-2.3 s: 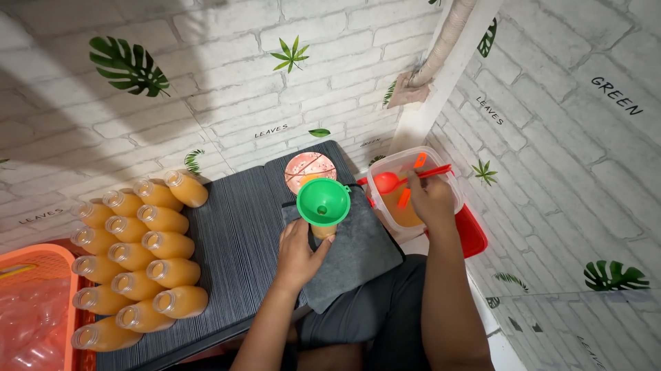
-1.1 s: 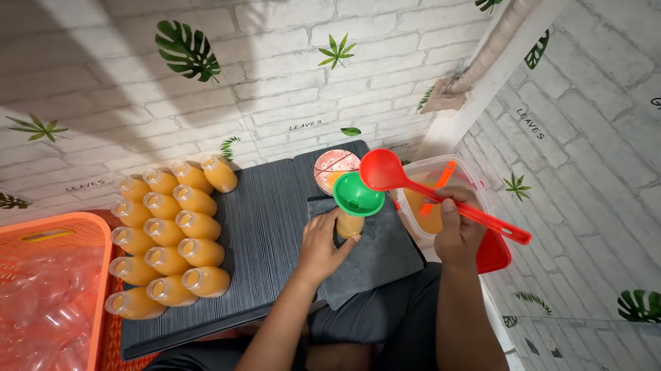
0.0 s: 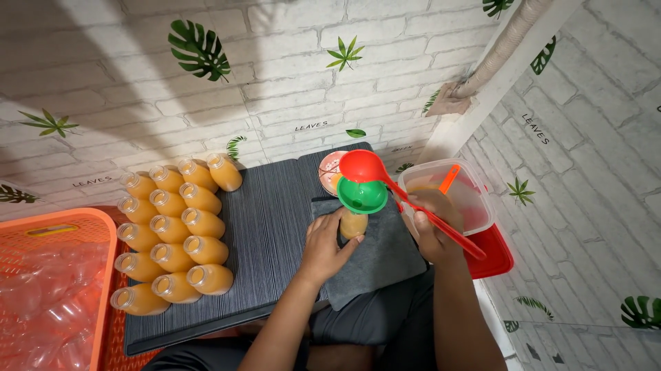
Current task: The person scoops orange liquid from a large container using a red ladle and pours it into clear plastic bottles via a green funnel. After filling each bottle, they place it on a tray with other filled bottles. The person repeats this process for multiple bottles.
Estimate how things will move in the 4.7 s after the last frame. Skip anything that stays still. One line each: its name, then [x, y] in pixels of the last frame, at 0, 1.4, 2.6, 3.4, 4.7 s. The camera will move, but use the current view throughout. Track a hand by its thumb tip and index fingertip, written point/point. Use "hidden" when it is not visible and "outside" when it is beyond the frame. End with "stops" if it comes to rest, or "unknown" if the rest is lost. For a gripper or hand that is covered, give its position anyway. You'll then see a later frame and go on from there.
red ladle: [401, 194] [434, 190] [429, 191] [418, 186] [423, 195]
right hand: [418, 206]/[411, 195] [435, 189]/[435, 193] [454, 199]/[444, 194] [434, 200]/[427, 192] [418, 201]/[423, 214]

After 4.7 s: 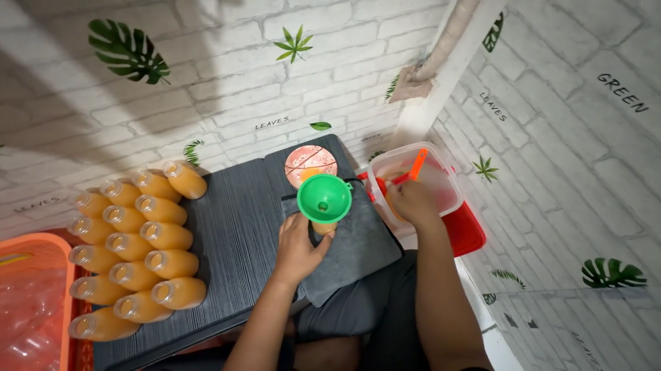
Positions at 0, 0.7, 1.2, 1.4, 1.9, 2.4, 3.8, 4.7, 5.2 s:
red ladle: [393, 182] [401, 178] [424, 173] [429, 171] [408, 181] [386, 187] [397, 184] [418, 169] [429, 169]
right hand: [387, 189]/[394, 202] [395, 182]/[398, 192] [434, 167]/[427, 171] [443, 166]/[435, 169] [432, 183]/[419, 182] [403, 194]/[395, 190] [394, 188]/[395, 191] [432, 162]/[422, 167] [452, 161]/[436, 165]

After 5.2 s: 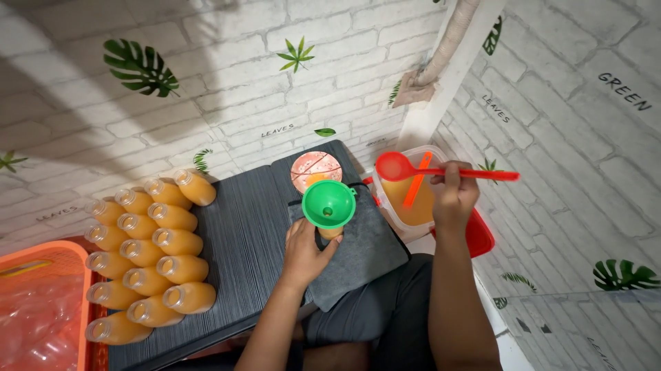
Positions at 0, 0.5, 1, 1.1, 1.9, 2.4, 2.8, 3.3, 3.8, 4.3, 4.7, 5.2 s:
red ladle: [432, 172] [403, 186] [390, 188] [389, 187] [380, 184] [372, 189] [413, 175] [405, 181] [404, 181] [419, 173] [429, 171] [410, 183]
right hand: [454, 164]/[439, 168] [433, 188]/[418, 184] [416, 191]/[404, 185] [415, 192]/[404, 186] [400, 193]/[392, 185] [392, 202]/[385, 194] [436, 181]/[431, 181] [405, 183]/[409, 185] [403, 180]/[410, 189] [432, 168]/[425, 170] [449, 168]/[438, 167] [436, 187]/[424, 181]

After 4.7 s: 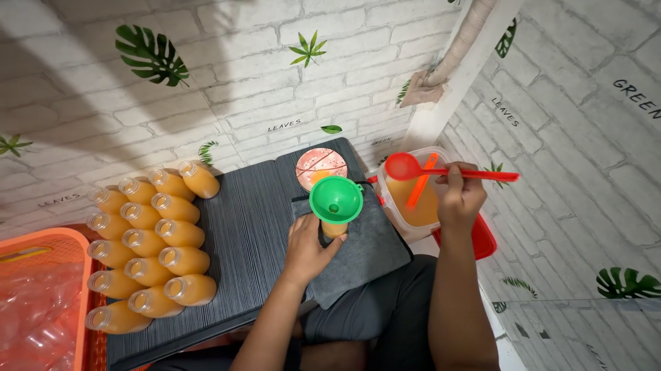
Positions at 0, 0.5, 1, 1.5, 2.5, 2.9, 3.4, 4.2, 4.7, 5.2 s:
red ladle: [437, 172] [418, 183] [392, 188] [386, 184] [375, 188] [429, 173] [409, 184] [432, 175] [435, 179] [402, 186]
right hand: [457, 169]/[446, 168] [445, 188]/[433, 182] [414, 195]/[407, 187] [407, 195]/[401, 184] [400, 210]/[409, 199] [441, 173]/[438, 176] [407, 191]/[409, 192] [445, 169]/[436, 173] [462, 179]/[450, 177] [428, 194]/[418, 188]

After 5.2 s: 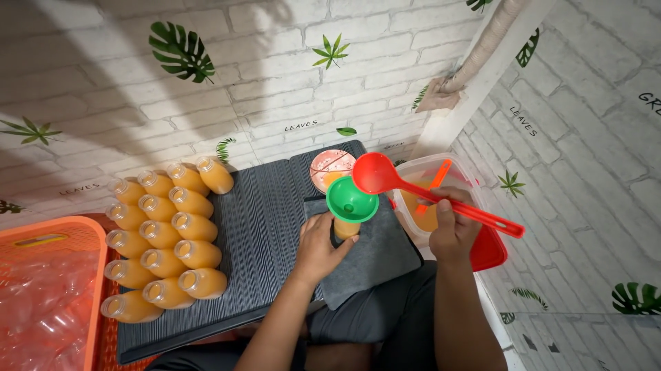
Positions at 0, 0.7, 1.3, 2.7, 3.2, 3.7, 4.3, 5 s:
red ladle: [417, 190] [405, 187] [419, 184] [427, 185] [418, 190] [432, 182] [459, 177] [418, 187]
right hand: [444, 199]/[433, 192] [423, 200]/[414, 190] [439, 204]/[431, 194] [428, 188]/[432, 191] [413, 197]/[417, 210] [439, 178]/[436, 184] [483, 175]/[472, 172] [445, 197]/[433, 189]

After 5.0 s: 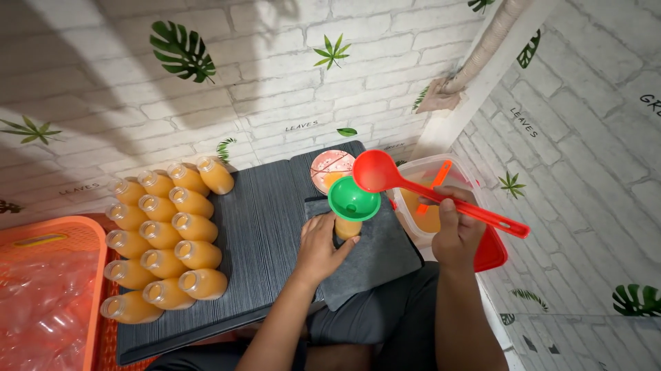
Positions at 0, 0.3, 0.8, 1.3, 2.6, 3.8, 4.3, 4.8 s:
red ladle: [419, 189] [414, 187] [407, 183] [397, 187] [423, 189] [464, 182] [444, 186] [417, 188]
right hand: [446, 199]/[434, 191] [437, 196]/[427, 187] [430, 196]/[421, 187] [417, 200]/[409, 189] [425, 198]/[425, 197] [490, 177]/[476, 176] [480, 190]/[462, 185] [445, 196]/[434, 188]

